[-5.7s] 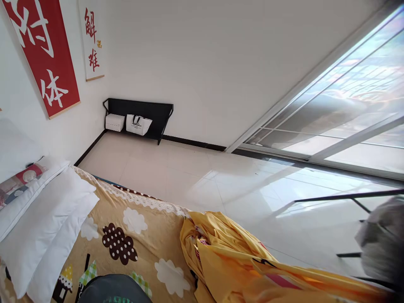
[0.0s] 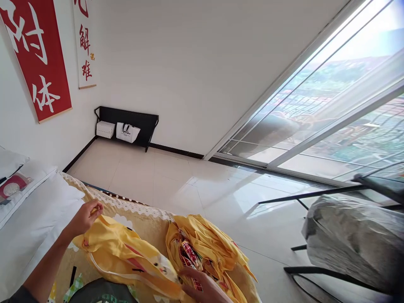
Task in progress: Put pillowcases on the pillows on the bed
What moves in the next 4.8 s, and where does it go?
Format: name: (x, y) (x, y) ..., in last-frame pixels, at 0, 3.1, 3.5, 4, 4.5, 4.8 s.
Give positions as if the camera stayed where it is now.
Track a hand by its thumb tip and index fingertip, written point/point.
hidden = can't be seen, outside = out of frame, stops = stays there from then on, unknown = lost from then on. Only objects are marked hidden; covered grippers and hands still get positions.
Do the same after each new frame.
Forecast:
yellow rabbit-print pillowcase: (129, 255) (131, 236) (134, 232) (135, 224) (132, 218) (136, 222)
left hand: (103, 209)/(101, 213) (94, 197)/(92, 195) (104, 207)/(104, 201) stops

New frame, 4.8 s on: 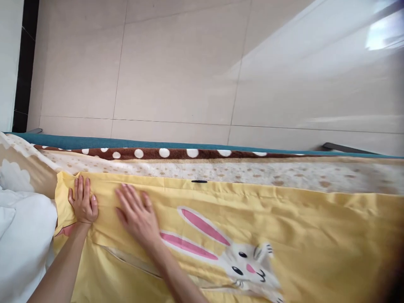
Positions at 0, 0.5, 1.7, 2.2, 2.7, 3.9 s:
yellow rabbit-print pillowcase: (196, 244) (199, 262) (167, 241) (167, 248) (175, 270) outside
left hand: (92, 195)/(86, 179) (91, 195)/(84, 178) (57, 286)/(56, 275) (52, 297)/(52, 301) outside/(58, 299) (143, 279)/(142, 260)
right hand: (121, 206)/(118, 188) (317, 227)/(333, 200) unknown

